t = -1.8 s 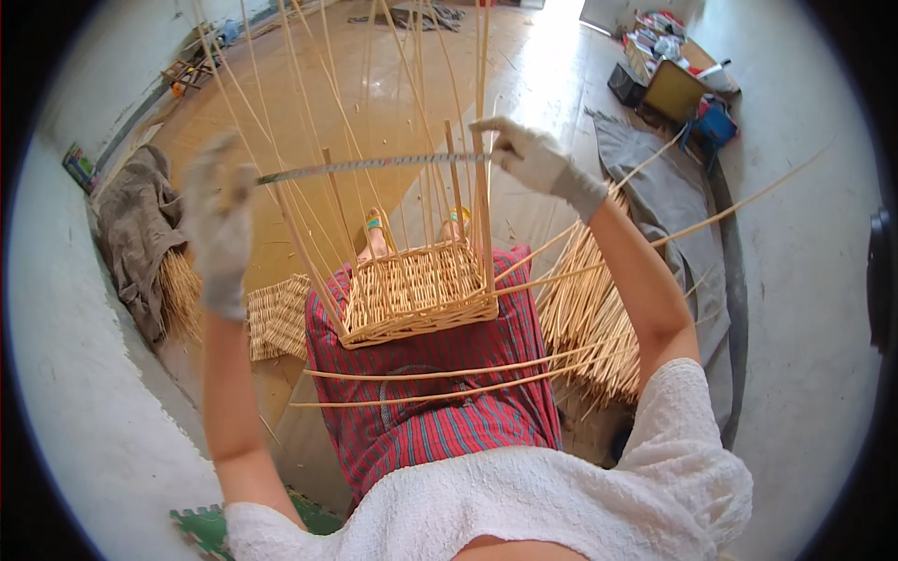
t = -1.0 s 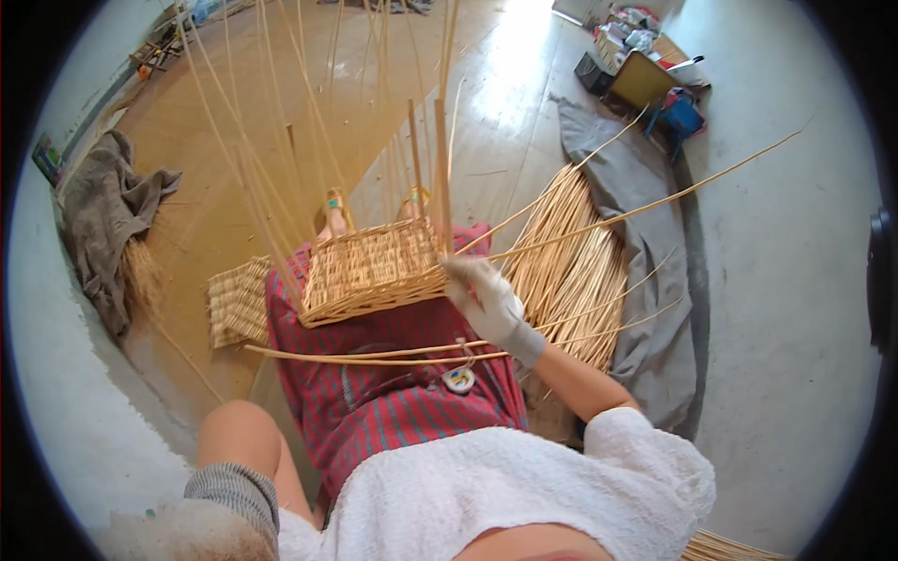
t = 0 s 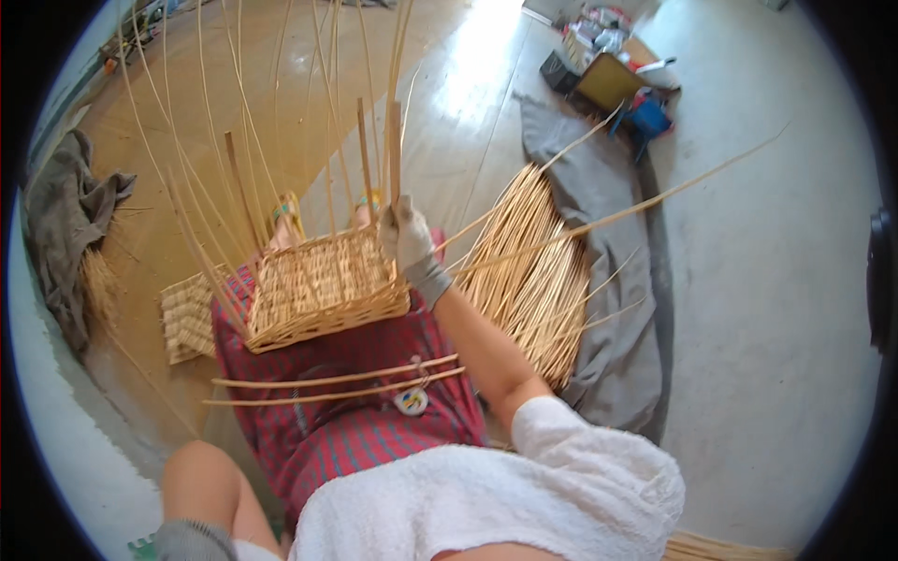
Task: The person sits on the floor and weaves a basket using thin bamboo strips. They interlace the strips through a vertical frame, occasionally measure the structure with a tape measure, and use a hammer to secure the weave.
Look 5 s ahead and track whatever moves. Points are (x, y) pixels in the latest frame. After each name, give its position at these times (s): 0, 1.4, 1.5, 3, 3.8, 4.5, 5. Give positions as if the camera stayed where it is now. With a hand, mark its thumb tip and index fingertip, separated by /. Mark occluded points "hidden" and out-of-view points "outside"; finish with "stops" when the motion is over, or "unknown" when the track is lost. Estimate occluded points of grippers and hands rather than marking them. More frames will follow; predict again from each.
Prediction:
thin bamboo strip: hidden (191, 326) (195, 324) (262, 195) hidden hidden hidden
thin bamboo strip: (414, 367) (414, 367) (414, 367) (414, 367) (424, 306) (464, 270) (499, 233)
right hand: (405, 195)/(385, 223) (381, 273)/(396, 242) (382, 281)/(397, 252) (318, 261)/(306, 221) (367, 349)/(357, 325) (400, 283)/(404, 289) (394, 283)/(396, 281)

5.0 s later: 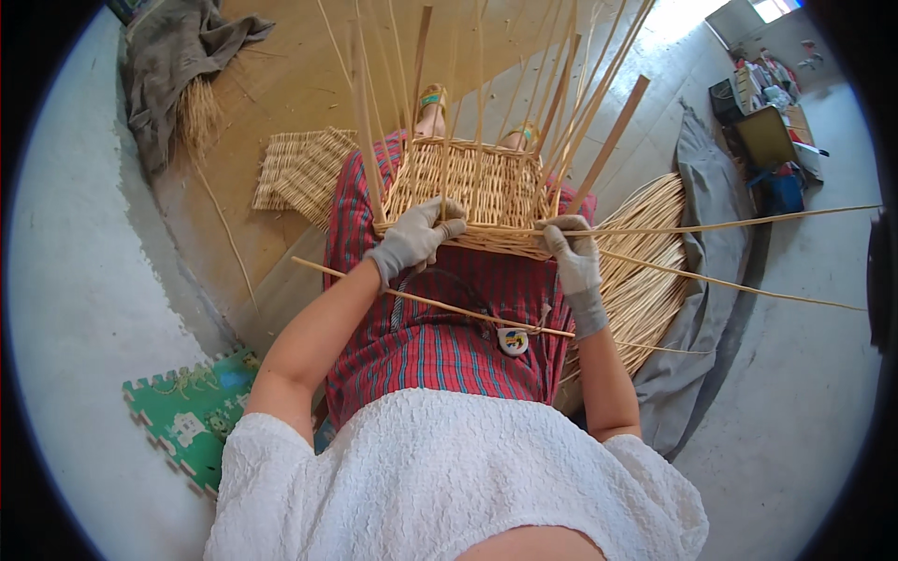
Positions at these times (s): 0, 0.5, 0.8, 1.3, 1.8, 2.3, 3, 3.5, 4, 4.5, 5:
thin bamboo strip: (659, 230) (473, 44) (665, 231) (675, 222) (681, 270) (530, 59) (683, 226) (721, 256) hidden hidden hidden
thin bamboo strip: (494, 320) (494, 320) (494, 320) (494, 320) (494, 320) (494, 320) (494, 320) (514, 270) (631, 246) (617, 253) (613, 252)
left hand: (464, 227)/(460, 218) (459, 201)/(462, 211) (465, 211)/(463, 217) (455, 196)/(448, 197) (504, 217)/(503, 223) (502, 208)/(500, 216) (532, 194)/(499, 181) (379, 257)/(384, 244) (381, 221)/(383, 201) stops
right hand: (552, 226)/(552, 224) (477, 99)/(496, 74) (557, 213)/(537, 212) (564, 221)/(543, 226) (574, 244)/(578, 238) (507, 115)/(536, 84) (609, 232)/(597, 228) (507, 276)/(516, 265) (532, 224)/(541, 220) (536, 228)/(538, 230) (515, 226)/(519, 228)

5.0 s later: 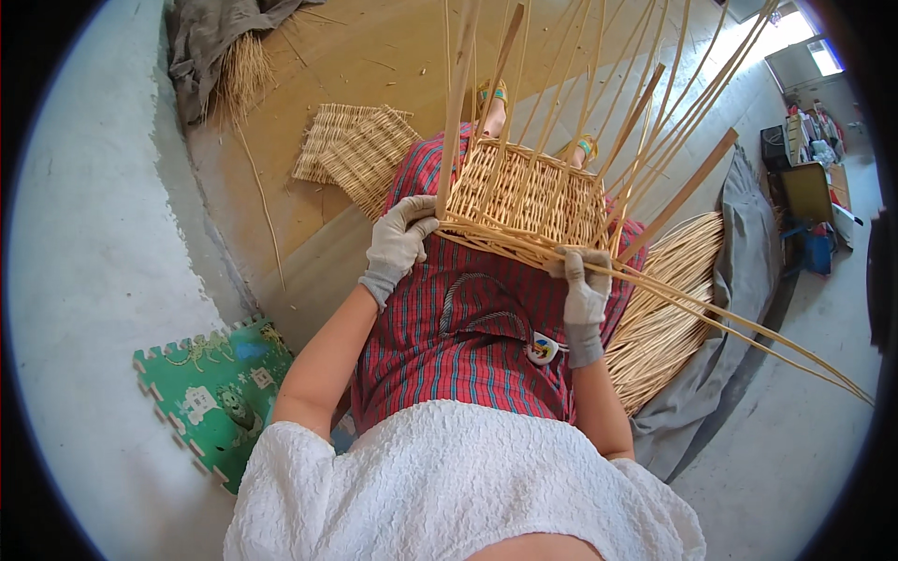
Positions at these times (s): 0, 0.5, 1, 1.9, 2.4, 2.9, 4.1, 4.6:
woven basket with upright stakes: (528, 203) (527, 206) (521, 205) (534, 209) (522, 205) (527, 202) (544, 215) (539, 212)
thin bamboo strip: (652, 288) (677, 278) (549, 86) (702, 270) (618, 134) (607, 69) (719, 339) (728, 312)
left hand: (434, 222)/(436, 202) (485, 211)/(475, 208) (498, 221)/(495, 226) (490, 204)/(485, 211) (546, 231)/(538, 242) (541, 225)/(538, 235) (595, 239)/(596, 227) (601, 245)/(592, 231)
right hand: (573, 253)/(576, 256) (567, 251)/(574, 251) (534, 166)/(536, 116) (591, 257)/(580, 257) (571, 204)/(578, 178) (567, 120)/(589, 114) (680, 297)/(682, 288) (662, 241)/(670, 228)

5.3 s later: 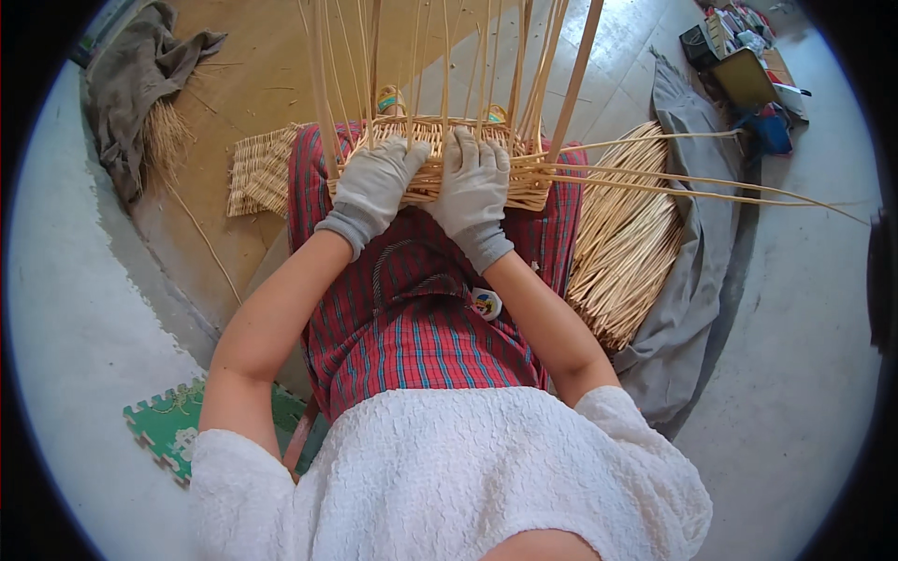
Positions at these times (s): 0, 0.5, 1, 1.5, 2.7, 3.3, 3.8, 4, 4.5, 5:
woven basket with upright stakes: (438, 165) (436, 161) (448, 165) (445, 162) (398, 181) (440, 169) (440, 169) (440, 169) (440, 162) (437, 162)
thin bamboo strip: hidden hidden hidden hidden (590, 183) (558, 190) (503, 291) (460, 375) (442, 376) (544, 167)
left hand: (398, 167)/(415, 148) (404, 178)/(416, 166) (402, 198)/(396, 179) (363, 181)/(348, 156) (320, 207)/(311, 181) (492, 267)/(498, 262) (304, 209)/(294, 178) (316, 203)/(304, 174) (327, 160)/(346, 151) (302, 144)/(347, 174)
right hand: (420, 193)/(452, 133) (429, 188)/(446, 165) (425, 130)/(414, 126) (391, 128)/(415, 88) (551, 243)/(552, 238) (490, 304)/(474, 314) (392, 258)/(360, 241) (323, 337)/(316, 312) (333, 306)/(333, 294) (450, 184)/(464, 188)

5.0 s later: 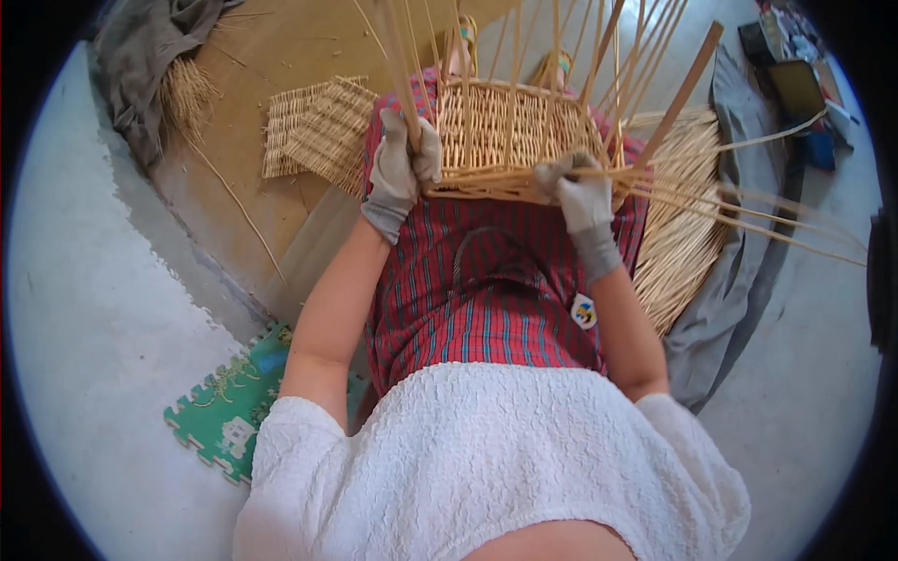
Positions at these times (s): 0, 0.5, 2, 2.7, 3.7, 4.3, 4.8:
woven basket with upright stakes: (516, 140) (515, 135) (512, 143) (512, 144) (506, 142) stops
thin bamboo strip: (645, 180) (697, 163) (691, 192) outside (738, 222) (750, 198) (713, 155)
left hand: (373, 115)/(424, 151) (454, 174)/(436, 159) (421, 131)/(405, 136) (513, 156)/(507, 170) (552, 157)/(546, 143) (573, 157)/(556, 150) (545, 194)/(564, 135)
right hand: (540, 174)/(555, 181) (543, 152)/(550, 140) (607, 168)/(609, 170) (532, 66)/(531, 24) (653, 187)/(657, 184) (658, 178)/(656, 168) (624, 169)/(618, 154)

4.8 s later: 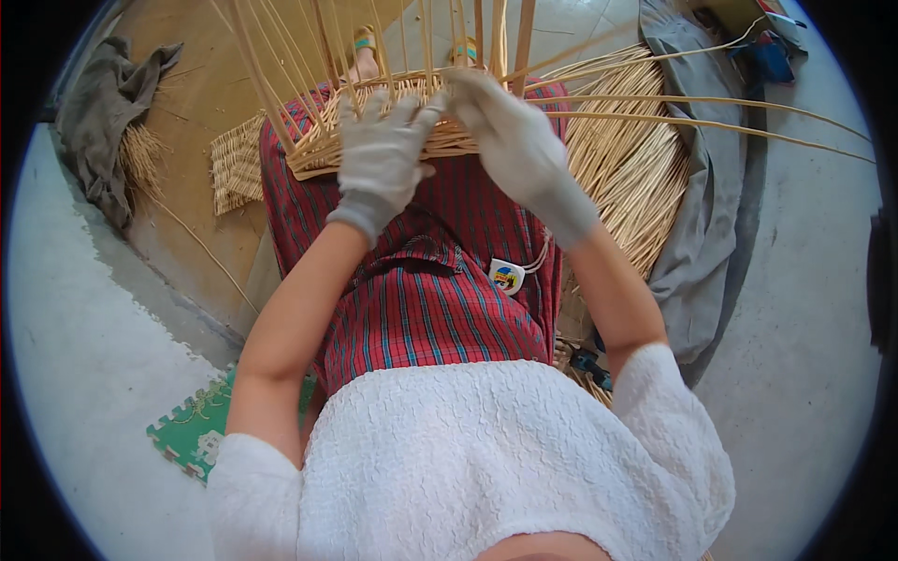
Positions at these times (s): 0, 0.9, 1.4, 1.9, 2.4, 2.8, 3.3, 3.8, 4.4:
woven basket with upright stakes: (393, 126) (387, 120) (391, 133) (423, 116) (405, 131) (378, 154) (338, 194) (339, 177) (334, 183)
small bunch of bamboo strips: hidden hidden hidden hidden (594, 66) (594, 66) (592, 64) (593, 87) (590, 83)
left hand: (429, 155)/(426, 92) (439, 144)/(417, 96) (247, 139)/(314, 144) (333, 121)/(334, 128) (263, 146)/(289, 145) (243, 187)/(251, 169) (232, 220)/(228, 209) (233, 209)/(230, 193) (232, 208)/(229, 197)
right hand: (478, 98)/(476, 88) (402, 52)/(410, 31) (456, 178)/(467, 121) (323, 88)/(326, 76) (565, 208)/(570, 205) (523, 145)/(524, 144) (492, 112)/(499, 104) (517, 168)/(528, 150) (523, 136)/(531, 143)

